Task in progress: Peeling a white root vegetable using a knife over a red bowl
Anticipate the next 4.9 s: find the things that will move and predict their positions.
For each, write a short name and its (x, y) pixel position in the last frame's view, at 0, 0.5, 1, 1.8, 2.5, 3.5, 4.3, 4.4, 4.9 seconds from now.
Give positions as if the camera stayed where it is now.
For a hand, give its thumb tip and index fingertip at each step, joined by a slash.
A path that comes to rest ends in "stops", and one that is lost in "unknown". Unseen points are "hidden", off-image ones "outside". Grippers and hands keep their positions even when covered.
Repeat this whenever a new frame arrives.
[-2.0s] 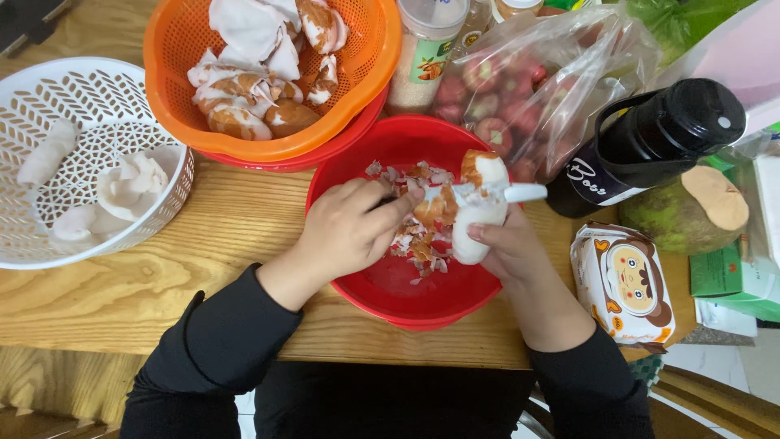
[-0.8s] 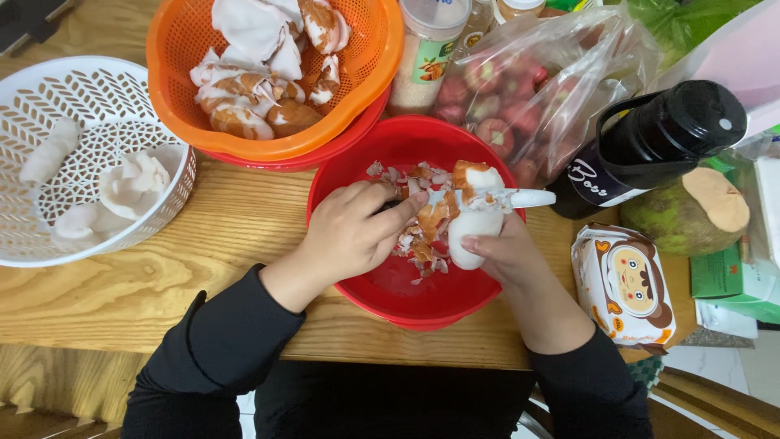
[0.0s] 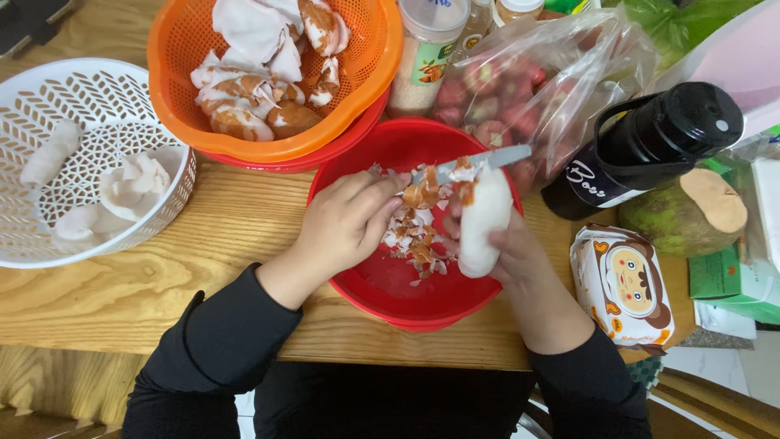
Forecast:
table knife: (456, 171) (463, 188) (465, 204) (467, 197) (468, 204) (462, 194) (464, 189) (462, 187) (397, 163)
curved white piece with brown skin: (483, 218) (472, 207) (485, 213) (465, 227) (474, 222) (481, 217) (463, 227) (463, 227) (510, 204)
left hand: (400, 202)/(407, 184) (408, 211)/(414, 194) (411, 220)/(420, 205) (399, 217)/(419, 202) (404, 220)/(420, 205) (405, 213)/(412, 201) (407, 211)/(411, 200) (404, 211)/(411, 196) (350, 204)/(362, 173)
right hand: (490, 243)/(464, 198) (485, 198)/(466, 183) (469, 224)/(475, 193) (447, 250)/(447, 221) (456, 239)/(459, 214) (470, 224)/(479, 196) (441, 240)/(451, 204) (443, 235)/(454, 202) (485, 200)/(515, 167)

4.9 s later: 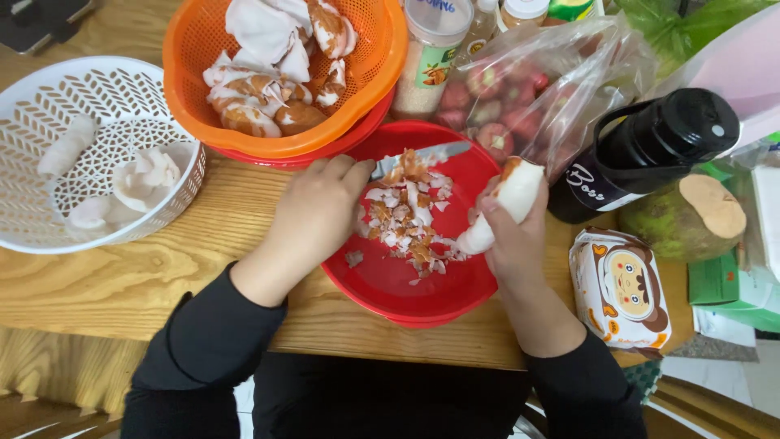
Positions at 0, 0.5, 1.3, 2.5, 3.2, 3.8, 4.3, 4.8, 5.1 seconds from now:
table knife: (400, 162) (435, 203) (454, 148) (471, 210) (470, 206) (472, 200) (471, 198) (466, 192) (467, 191)
curved white piece with brown skin: (508, 205) (424, 249) (475, 232) (488, 225) (492, 222) (486, 223) (485, 224) (486, 222) (475, 228)
left hand: (353, 202)/(366, 171) (386, 230)/(393, 216) (418, 185)/(414, 166) (430, 223)/(422, 206) (429, 221)/(422, 206) (429, 217)/(422, 200) stops
right hand: (484, 200)/(514, 169) (418, 264)/(421, 211) (457, 230)/(452, 193) (508, 177)/(470, 181) (523, 177)/(485, 176) (512, 181)/(480, 184) (502, 188)/(476, 186) (510, 191)/(478, 184) (487, 201)/(463, 194)

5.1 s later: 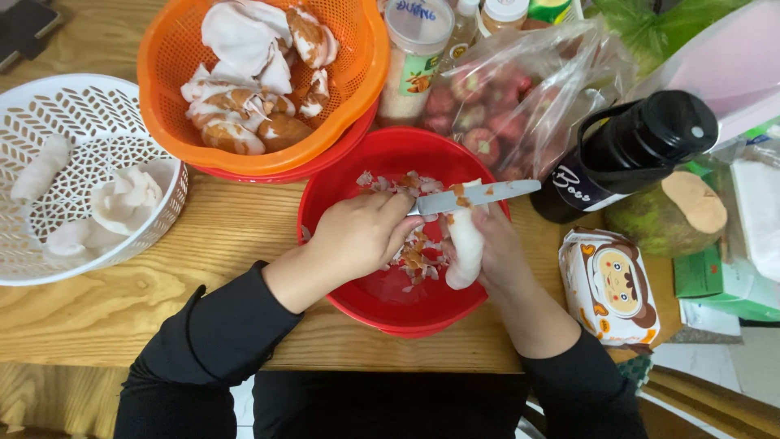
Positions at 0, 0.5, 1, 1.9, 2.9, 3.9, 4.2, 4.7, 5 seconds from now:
table knife: (456, 199) (457, 203) (452, 195) (463, 223) (461, 211) (452, 194) (460, 217) (458, 215) (453, 207)
curved white piece with brown skin: (466, 234) (465, 234) (468, 235) (489, 233) (494, 234) (466, 253) (478, 226) stops
right hand: (476, 207)/(452, 200) (463, 222)/(461, 205) (465, 227)/(468, 202) (517, 190)/(479, 189) (501, 197)/(471, 200) (476, 217)/(436, 235) (503, 185)/(467, 189) (493, 187)/(471, 215) (498, 191)/(467, 213)

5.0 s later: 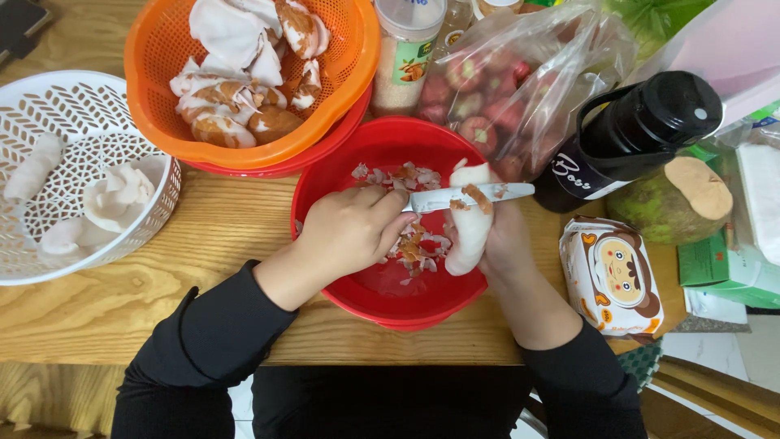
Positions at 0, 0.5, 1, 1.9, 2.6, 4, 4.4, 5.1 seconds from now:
curved white piece with brown skin: (469, 218) (469, 220) (448, 237) (469, 231) (456, 236) (464, 202) (459, 209) (448, 214)
left hand: (408, 218)/(401, 202) (406, 220)/(403, 202) (404, 215)/(401, 197) (405, 219)/(401, 206) (403, 210)/(430, 191) (408, 216)/(406, 197) stops
right hand: (495, 181)/(464, 204) (469, 198)/(473, 188) (441, 221)/(438, 209) (483, 192)/(456, 219) (454, 209)/(426, 197) (451, 210)/(459, 163) (444, 223)/(451, 165) (433, 230)/(435, 167)

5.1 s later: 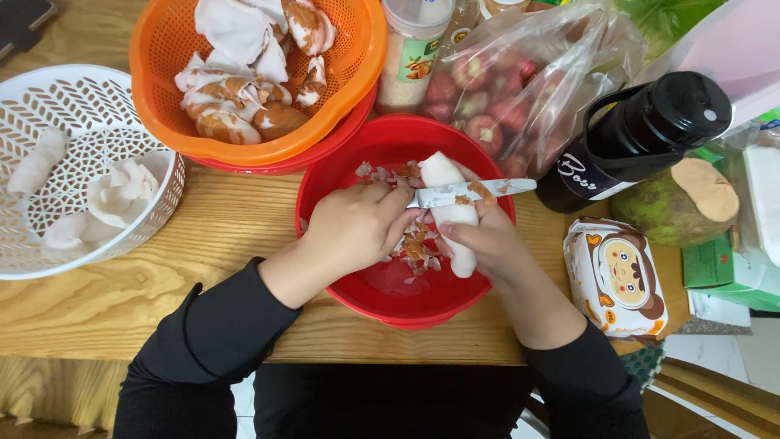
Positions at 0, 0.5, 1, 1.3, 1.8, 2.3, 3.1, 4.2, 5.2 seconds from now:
table knife: (453, 194) (448, 184) (456, 198) (457, 197) (459, 198) (458, 192) (460, 191) (449, 177) (459, 206)
curved white piece with brown skin: (453, 213) (453, 216) (485, 202) (477, 208) (472, 212) (482, 210) (464, 224) (461, 210) (472, 210)
left hand: (414, 214)/(408, 195) (410, 207)/(402, 187) (415, 217)/(408, 199) (415, 217)/(408, 200) (415, 219)/(408, 202) (414, 214)/(407, 197) (414, 213)/(408, 195) (406, 203)/(401, 187) (412, 223)/(406, 211)
right hand: (439, 229)/(441, 166) (440, 232)/(438, 197) (498, 173)/(465, 173) (489, 182)/(460, 182) (479, 185)/(453, 188) (491, 184)/(464, 181) (467, 202)/(434, 216) (464, 184)/(446, 191) (464, 184)/(462, 172)

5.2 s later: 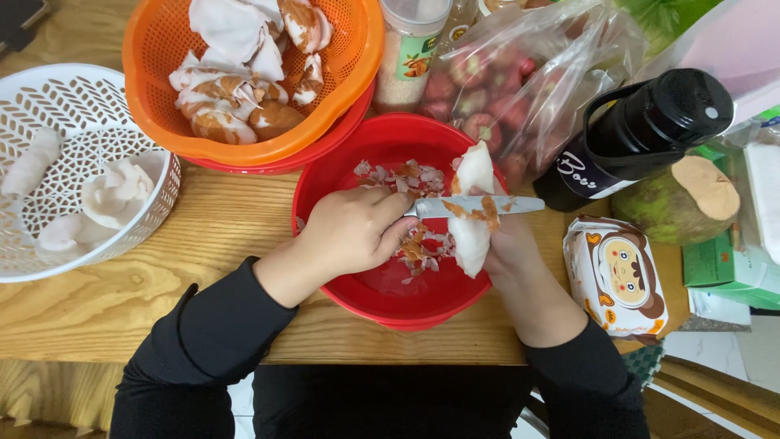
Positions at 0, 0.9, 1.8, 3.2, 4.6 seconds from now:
curved white piece with brown skin: (472, 210) (483, 216) (490, 215) (477, 213) (478, 200)
right hand: (463, 183)/(461, 171) (477, 196)/(452, 184) (499, 188)/(460, 181) (483, 178)/(458, 166) (497, 165)/(477, 153)

